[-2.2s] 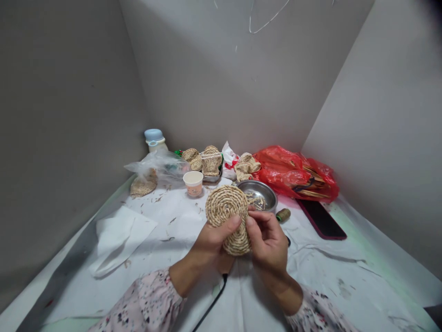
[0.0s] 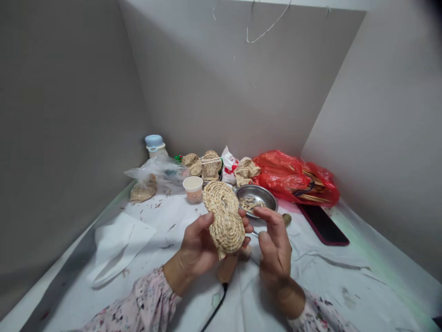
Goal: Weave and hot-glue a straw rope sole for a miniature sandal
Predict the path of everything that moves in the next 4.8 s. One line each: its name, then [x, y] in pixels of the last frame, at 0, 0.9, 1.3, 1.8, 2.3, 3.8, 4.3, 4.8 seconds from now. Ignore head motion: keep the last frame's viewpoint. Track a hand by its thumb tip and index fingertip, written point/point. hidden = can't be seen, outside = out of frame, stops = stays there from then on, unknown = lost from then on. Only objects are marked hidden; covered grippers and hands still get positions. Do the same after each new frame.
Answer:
woven straw rope sole: [224, 218] [234, 213] [247, 220] [262, 219] [259, 218] stops
left hand: [213, 215]/[241, 216] [234, 229]/[225, 202] [236, 237]/[233, 204] [247, 236]/[248, 205] [244, 237]/[245, 209] stops
right hand: [261, 234]/[258, 214] [235, 228]/[229, 225] [238, 223]/[232, 225] [245, 219]/[245, 213] [244, 221]/[242, 215] [242, 222]/[239, 215] [242, 223]/[240, 218] [242, 224]/[239, 219]

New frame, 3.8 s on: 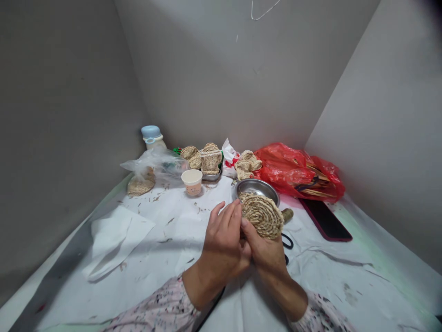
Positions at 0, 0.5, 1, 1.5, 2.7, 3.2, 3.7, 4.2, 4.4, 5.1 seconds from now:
woven straw rope sole: [258, 217] [259, 216] [258, 217] [258, 217] [257, 217] [257, 217] [258, 217] [255, 215] [257, 205] [231, 195]
left hand: [242, 235]/[247, 206] [243, 234]/[247, 208] [243, 232]/[247, 207] [243, 232]/[247, 207] [243, 237]/[245, 209] [243, 237]/[246, 210] [243, 239]/[246, 209] [243, 232]/[245, 208] [250, 227]/[243, 203] [236, 203]/[234, 196]
right hand: [243, 218]/[240, 211] [244, 220]/[240, 214] [243, 220]/[239, 215] [243, 220]/[240, 215] [241, 222]/[238, 218] [241, 221]/[237, 218] [242, 222]/[238, 218] [241, 219]/[238, 215] [249, 206]/[244, 202] [244, 212]/[244, 207]

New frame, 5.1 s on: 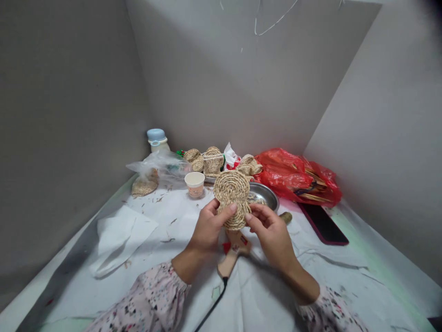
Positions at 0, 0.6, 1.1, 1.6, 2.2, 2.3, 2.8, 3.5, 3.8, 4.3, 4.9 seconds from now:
woven straw rope sole: [233, 197] [224, 203] [220, 202] [216, 204] [242, 200] [246, 214] [228, 204] [207, 195] [209, 197] [218, 204] [222, 210]
beige hot glue gun: [234, 248] [234, 248] [234, 248] [234, 248] [234, 248] [234, 248] [234, 248] [237, 230] [248, 208] [255, 212] [250, 221]
left hand: [238, 205]/[236, 198] [241, 209]/[239, 206] [235, 206]/[235, 205] [232, 205]/[230, 204] [224, 198]/[234, 197] [213, 190]/[224, 189] [228, 197]/[225, 194] [203, 184]/[199, 183] [208, 189]/[203, 187] [221, 200]/[215, 199] [222, 208]/[217, 206]
right hand: [245, 214]/[245, 209] [249, 215]/[246, 209] [247, 219]/[243, 213] [241, 223]/[238, 215] [266, 205]/[265, 198] [269, 205]/[265, 199] [256, 211]/[254, 207] [232, 250]/[230, 257] [240, 232]/[243, 234] [241, 226]/[241, 223] [237, 231]/[234, 230]

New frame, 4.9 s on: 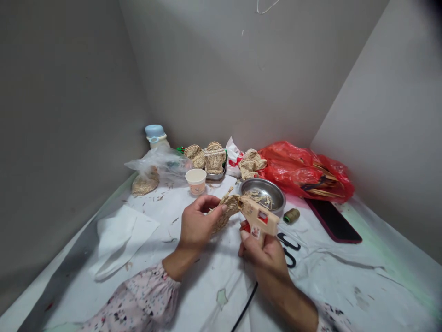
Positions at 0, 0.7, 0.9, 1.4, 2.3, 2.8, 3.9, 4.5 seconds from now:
woven straw rope sole: [227, 208] [227, 205] [227, 204] [226, 212] [229, 234] [228, 241] [230, 233] [227, 211]
beige hot glue gun: [258, 220] [252, 221] [251, 221] [256, 222] [270, 217] [266, 218] [272, 218] [257, 223]
left hand: [227, 206]/[221, 205] [225, 207]/[221, 206] [226, 208]/[221, 206] [227, 206]/[222, 204] [237, 213]/[232, 214] [234, 211]/[234, 214] [233, 214]/[230, 211] [227, 207]/[223, 205]
right hand: [243, 231]/[239, 229] [239, 236]/[236, 235] [239, 237]/[235, 236] [242, 234]/[238, 234] [249, 224]/[251, 220] [246, 228]/[247, 222] [251, 223]/[253, 219] [242, 235]/[239, 229]

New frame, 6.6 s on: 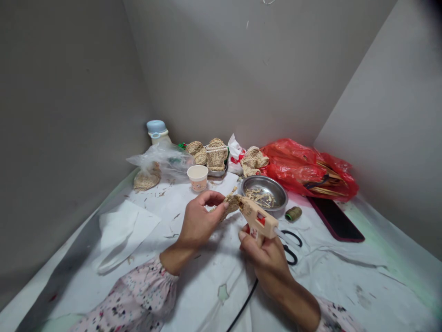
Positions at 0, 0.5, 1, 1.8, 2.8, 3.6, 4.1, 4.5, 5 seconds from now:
woven straw rope sole: [231, 205] [232, 204] [232, 205] [230, 207] [226, 208] [217, 199] [234, 208] [244, 218] [246, 223]
beige hot glue gun: [258, 219] [259, 218] [261, 218] [257, 220] [265, 219] [241, 227] [242, 247] stops
left hand: [228, 204]/[225, 203] [228, 203]/[224, 202] [227, 203]/[225, 202] [228, 204]/[225, 204] [224, 199]/[220, 198] [213, 190]/[206, 184] [228, 201]/[226, 195] [237, 211]/[238, 208] [240, 217]/[243, 214]
right hand: [243, 232]/[241, 238] [245, 231]/[243, 237] [245, 230]/[244, 236] [243, 233]/[241, 236] [248, 227]/[245, 223] [233, 226]/[228, 240] [274, 206]/[265, 205] [269, 207]/[255, 197] [265, 209]/[254, 206]

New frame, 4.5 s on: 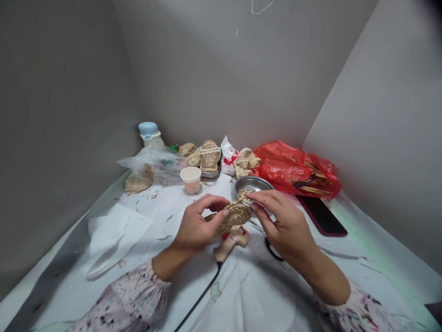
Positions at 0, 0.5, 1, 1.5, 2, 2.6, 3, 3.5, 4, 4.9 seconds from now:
woven straw rope sole: [235, 217] [236, 222] [236, 223] [236, 222] [234, 223] stops
left hand: [228, 211]/[229, 208] [231, 216]/[233, 214] [231, 216]/[233, 213] [231, 217]/[233, 213] [230, 217]/[232, 210] [231, 215]/[231, 207] [230, 213]/[231, 206] [230, 212]/[229, 204] [230, 212]/[230, 205] [230, 209]/[232, 198]
right hand: [258, 206]/[245, 197] [254, 208]/[244, 206] [253, 209]/[247, 210] [253, 209]/[245, 209] [253, 209]/[246, 210] [254, 211]/[244, 211] [252, 213]/[244, 208] [252, 211]/[244, 207] [252, 212]/[246, 209] [242, 213]/[241, 207]

